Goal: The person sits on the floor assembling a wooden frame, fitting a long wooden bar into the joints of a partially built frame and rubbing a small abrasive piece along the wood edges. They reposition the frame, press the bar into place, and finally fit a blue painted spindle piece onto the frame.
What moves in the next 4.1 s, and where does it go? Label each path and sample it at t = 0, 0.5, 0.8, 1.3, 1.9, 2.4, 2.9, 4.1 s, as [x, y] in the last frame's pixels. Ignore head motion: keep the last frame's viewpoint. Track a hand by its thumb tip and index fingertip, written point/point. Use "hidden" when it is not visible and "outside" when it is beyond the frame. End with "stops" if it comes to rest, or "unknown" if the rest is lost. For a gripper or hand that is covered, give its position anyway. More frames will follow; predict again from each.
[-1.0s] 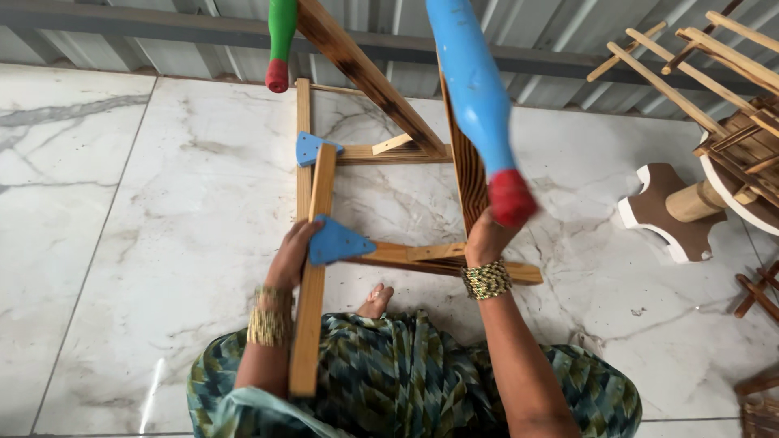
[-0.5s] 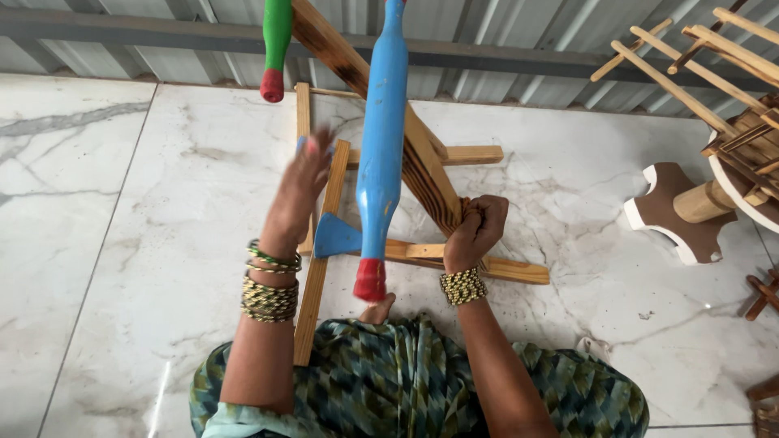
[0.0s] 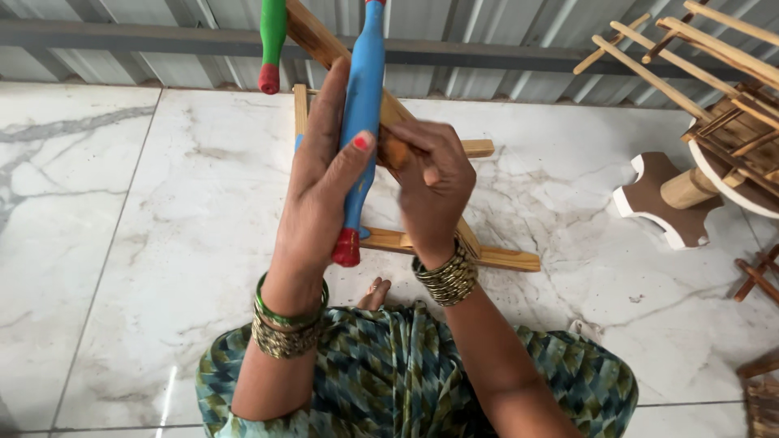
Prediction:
wooden frame with blue spindle handle: [363, 128] [363, 128] [362, 135] [357, 137] [344, 117] [338, 139] [338, 140] [338, 159]
small orange abrasive piece: [392, 151] [391, 133] [440, 184] hidden hidden [362, 115] [352, 7] hidden
left hand: [361, 136]/[346, 71] [357, 158]/[363, 77] [351, 131]/[349, 59] [319, 123]/[340, 80] [344, 229]/[323, 141] [339, 253]/[334, 171] [336, 267]/[333, 181] [324, 272]/[312, 205]
right hand: [405, 154]/[399, 140] [407, 135]/[399, 124] [443, 181]/[440, 173] [375, 232]/[345, 225] [377, 165]/[354, 153] [383, 120]/[358, 102] outside [404, 200]/[401, 162]

